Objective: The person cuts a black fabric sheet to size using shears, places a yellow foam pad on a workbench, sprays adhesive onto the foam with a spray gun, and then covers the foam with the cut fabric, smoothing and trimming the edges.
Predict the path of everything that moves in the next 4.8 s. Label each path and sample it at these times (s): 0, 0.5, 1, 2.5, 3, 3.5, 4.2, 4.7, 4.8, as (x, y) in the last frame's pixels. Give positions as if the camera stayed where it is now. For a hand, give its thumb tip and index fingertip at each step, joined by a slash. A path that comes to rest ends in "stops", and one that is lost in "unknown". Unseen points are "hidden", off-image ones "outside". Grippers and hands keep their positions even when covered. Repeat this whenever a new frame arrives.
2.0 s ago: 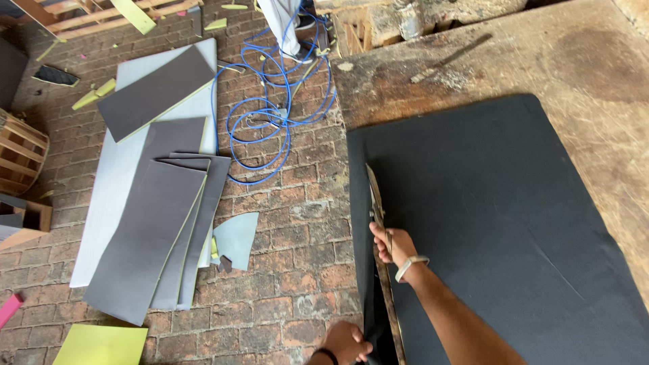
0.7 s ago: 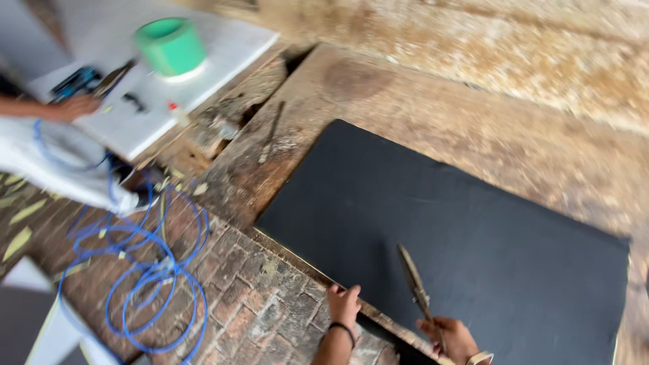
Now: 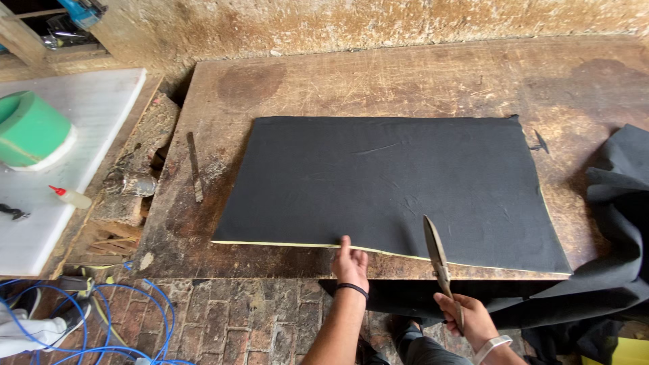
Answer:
large metal shears: (442, 272) (445, 248) (430, 250) (460, 252) (447, 246) (429, 266) (435, 275) (457, 280) (458, 271)
black fabric-covered foam panel: (390, 193) (396, 216) (431, 174) (300, 162) (344, 185) (366, 234) (341, 222) (343, 223) (352, 210)
left hand: (347, 238)/(350, 243) (318, 208)/(318, 201) (397, 324)/(393, 329) (308, 200)/(317, 211) (336, 251)/(333, 256) (297, 287)/(291, 286) (376, 298)/(370, 303) (380, 301)/(367, 301) (398, 299)/(389, 298)
right hand: (437, 294)/(443, 310) (444, 279)/(451, 297) (430, 272)/(436, 287) (464, 274)/(469, 288) (455, 275)/(466, 288) (439, 289)/(455, 303) (449, 299)/(464, 309) (473, 303)/(486, 311) (476, 297)/(484, 304)

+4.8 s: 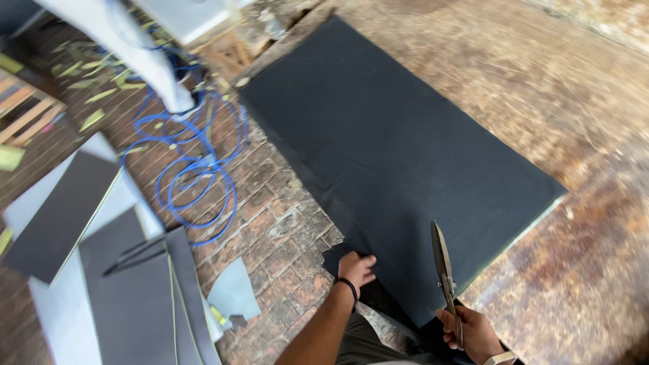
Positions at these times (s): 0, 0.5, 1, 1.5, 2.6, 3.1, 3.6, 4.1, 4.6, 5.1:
large metal shears: (446, 284) (481, 330) (460, 349) (417, 298) (309, 227) (285, 197) (262, 166) (261, 147) (244, 93) (228, 72)
black fabric-covered foam panel: (396, 162) (386, 153) (386, 162) (386, 162) (386, 162) (386, 162) (386, 162) (386, 162) (386, 162) (370, 190)
narrow black fabric strip: hidden hidden hidden (404, 306) (347, 251) (335, 243) (311, 252) (249, 291) (216, 254) (216, 254)
left hand: (376, 259)/(372, 255) (409, 309)/(408, 316) (400, 309)/(401, 318) (417, 336)/(412, 341) (290, 218)/(276, 221) (301, 232)/(298, 239) (307, 276)/(302, 281) (221, 279)/(220, 282) (211, 195)/(218, 195) (215, 159)/(221, 166)
right hand: (441, 314)/(443, 325) outside outside (429, 318)/(447, 329) (325, 249)/(342, 255) (299, 211)/(315, 221) (267, 180)/(284, 188) (269, 165)/(282, 173) (246, 109)/(248, 119) (237, 131)/(245, 133)

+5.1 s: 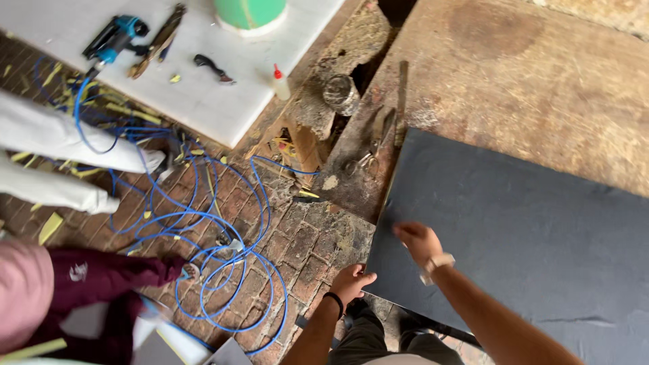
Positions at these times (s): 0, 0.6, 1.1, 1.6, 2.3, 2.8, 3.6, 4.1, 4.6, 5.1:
black fabric-covered foam panel: (522, 243) (559, 274) (586, 252) (546, 296) outside outside outside outside stops
left hand: (373, 274)/(370, 274) (408, 238)/(408, 240) (388, 268)/(388, 262) outside/(231, 357) outside outside outside outside outside outside
right hand: (397, 232)/(397, 227) (537, 364)/(565, 330) outside outside outside outside outside outside outside outside

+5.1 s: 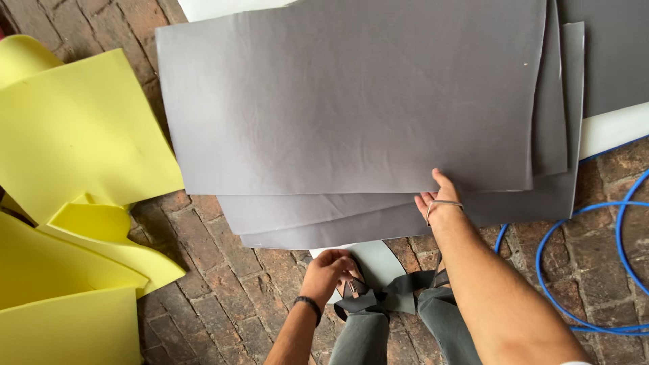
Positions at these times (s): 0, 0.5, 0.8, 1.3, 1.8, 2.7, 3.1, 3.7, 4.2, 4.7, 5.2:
yellow foam pad with grey backing: (350, 101) (416, 170) (493, 237) (551, 305) outside outside outside outside stops
left hand: (343, 258)/(346, 255) (344, 223)/(329, 223) (308, 219)/(315, 222) (413, 188)/(418, 193) outside outside outside outside outside outside outside
right hand: (431, 170)/(428, 179) (491, 224)/(479, 228) (551, 289)/(540, 292) outside outside outside outside outside outside outside outside

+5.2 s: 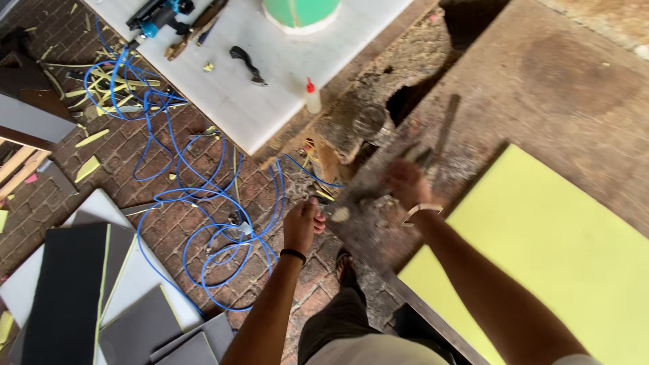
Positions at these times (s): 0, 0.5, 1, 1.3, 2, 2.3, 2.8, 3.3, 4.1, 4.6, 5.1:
metal spray gun: (372, 126) (378, 122) (370, 178) (466, 250) (627, 353) (625, 305) outside outside outside outside outside
blue air hose: (228, 238) (228, 238) (228, 238) (262, 339) outside outside outside outside outside outside outside
left hand: (317, 203)/(319, 215) (296, 205)/(295, 200) (352, 243)/(348, 244) (427, 323)/(425, 302) outside outside outside outside outside outside outside
right hand: (384, 179)/(390, 166) (356, 128)/(390, 103) (351, 187)/(375, 148) (411, 320)/(466, 261) (587, 358)/(584, 350) (583, 313)/(582, 308) outside outside outside outside outside

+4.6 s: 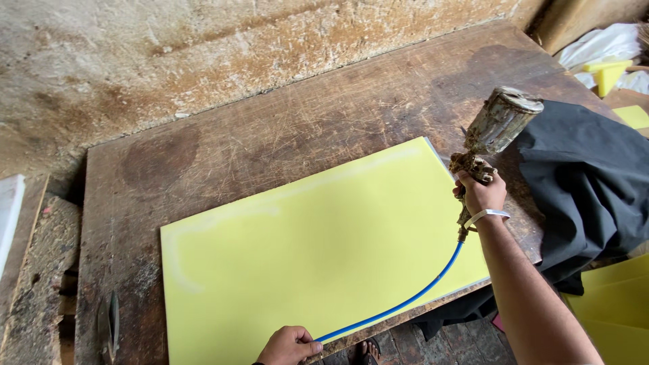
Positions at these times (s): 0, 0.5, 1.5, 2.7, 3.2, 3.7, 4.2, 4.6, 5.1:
metal spray gun: (480, 158) (528, 237) (294, 322) (314, 266) (375, 270) (418, 253) (478, 238) (528, 238) (467, 196)
blue air hose: (355, 325) (354, 350) outside outside outside (301, 351) (331, 341) (373, 338) (347, 330)
left hand: (319, 348)/(308, 352) (321, 349)/(313, 344) outside outside outside/(247, 356) (269, 359)/(261, 345) (308, 346)/(299, 331) (352, 332)/(342, 316) (320, 333)/(308, 317)
right hand: (461, 174)/(465, 170) (506, 246)/(509, 239) (293, 354)/(296, 337) (308, 295)/(317, 278) (368, 298)/(377, 287) (398, 280)/(415, 253) (457, 265)/(469, 242) (512, 261)/(524, 240) (453, 224)/(463, 201)

